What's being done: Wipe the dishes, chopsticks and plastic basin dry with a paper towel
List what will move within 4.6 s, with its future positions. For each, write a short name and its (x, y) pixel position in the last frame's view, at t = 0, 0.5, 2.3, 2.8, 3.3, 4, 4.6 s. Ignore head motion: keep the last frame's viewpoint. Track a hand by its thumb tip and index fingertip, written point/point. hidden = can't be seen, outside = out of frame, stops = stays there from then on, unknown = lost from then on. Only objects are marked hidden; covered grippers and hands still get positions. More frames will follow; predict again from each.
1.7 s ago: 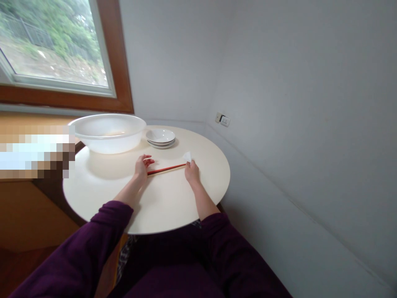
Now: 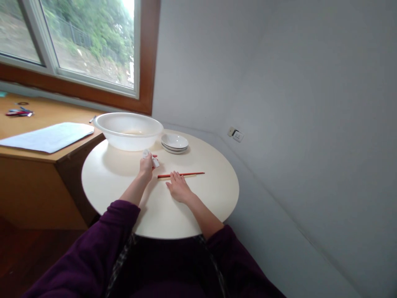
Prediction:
bunch of chopsticks: (181, 175) (196, 171) (204, 157) (204, 155) (205, 153) (205, 149) (205, 149)
white paper towel: (153, 161) (154, 161) hidden (166, 153) (167, 151) (169, 149) (167, 147)
stack of white dishes: (175, 142) (175, 142) (175, 142) (176, 141) (180, 141) (185, 140) (185, 140)
blue-grey plate: (175, 151) (175, 151) (175, 151) (177, 151) (180, 151) (186, 150) (186, 150)
right hand: (167, 182)/(171, 173) (185, 176)/(187, 169) (205, 164)/(198, 158) (204, 163)/(198, 159) (204, 161)/(198, 159) (206, 157)/(205, 159) (209, 157)/(208, 158)

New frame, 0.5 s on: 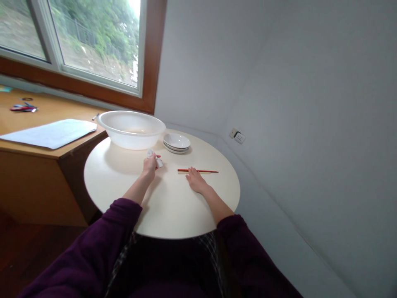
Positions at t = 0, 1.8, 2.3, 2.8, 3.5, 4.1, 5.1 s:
bunch of chopsticks: (198, 171) (207, 155) (208, 152) (208, 147) (209, 140) stops
white paper towel: (156, 161) hidden (168, 153) (169, 151) (170, 148) stops
stack of white dishes: (177, 142) (177, 142) (178, 141) (182, 140) (188, 140) stops
blue-grey plate: (177, 151) (177, 151) (179, 151) (182, 151) (188, 150) stops
right hand: (186, 176)/(189, 169) (206, 165)/(200, 159) (205, 164)/(200, 159) (205, 162)/(200, 159) (208, 158)/(207, 159) stops

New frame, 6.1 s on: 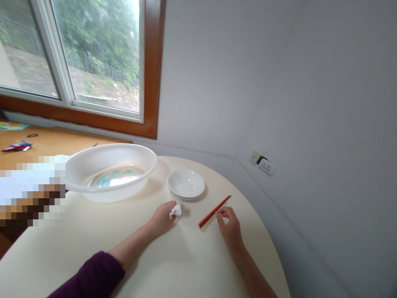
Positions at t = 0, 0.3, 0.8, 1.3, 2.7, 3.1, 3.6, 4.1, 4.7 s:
white paper towel: (176, 211) (188, 230) (192, 232) (195, 229) (223, 219) (226, 229) (236, 240) (242, 238) (242, 238)
left hand: (172, 215)/(172, 215) (183, 233)/(185, 233) (193, 236)/(194, 235) (193, 235)/(204, 222) (189, 221)/(186, 228) (186, 217)/(190, 220) (184, 214)/(185, 218) (182, 216)/(183, 220) (155, 235)/(160, 236)
right hand: (218, 212)/(219, 214) (216, 213)/(218, 218) (201, 223)/(204, 227) (204, 218)/(206, 218) (229, 209)/(226, 213) (232, 213)/(235, 224) (238, 225)/(240, 229) (252, 217)/(253, 215) (210, 222)/(205, 224)

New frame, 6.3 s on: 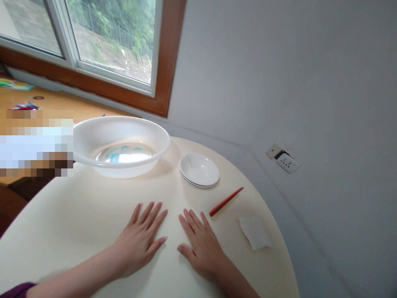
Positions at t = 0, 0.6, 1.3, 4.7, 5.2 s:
stack of white dishes: (199, 169) (199, 169) (199, 169) (203, 165) (227, 163)
left hand: (163, 239)/(169, 212) (163, 239)/(169, 212) (163, 226)/(167, 212) unknown

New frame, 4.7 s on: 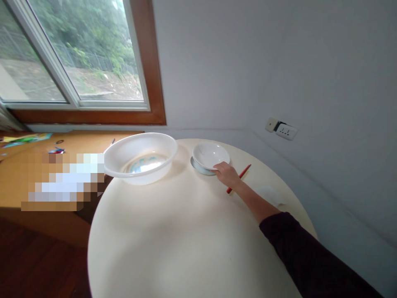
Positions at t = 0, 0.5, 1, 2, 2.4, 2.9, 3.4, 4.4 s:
bunch of chopsticks: (241, 175) (241, 175) (241, 175) (241, 175) (241, 175) (241, 175) (241, 179) (218, 189)
stack of white dishes: (211, 156) (230, 148) (238, 152) (231, 153) stops
blue-grey plate: (202, 169) (202, 169) (202, 169) (195, 164) stops
right hand: (213, 170)/(213, 170) (229, 162)/(230, 163) (237, 166)/(236, 166) (230, 164)/(231, 167) (227, 166)/(229, 167) (229, 167)/(229, 160) (243, 189)/(232, 178) (198, 196)/(192, 193)

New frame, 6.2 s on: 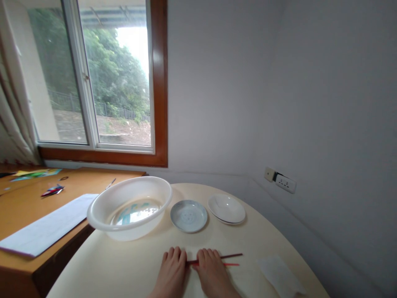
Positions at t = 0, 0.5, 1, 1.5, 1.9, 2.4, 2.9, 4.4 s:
bunch of chopsticks: (205, 261) (204, 247) (182, 227) (189, 219) (191, 221) (189, 224) (190, 223) (196, 220)
left hand: (181, 265)/(185, 259) (183, 267)/(187, 260) (189, 241)/(194, 238) (193, 232)/(195, 227) (195, 234)/(198, 233) (196, 236)/(199, 232) unknown
right hand: (197, 264)/(196, 261) (196, 257)/(193, 254) (192, 257)/(193, 238) (187, 237)/(186, 224) (189, 234)/(185, 230) stops

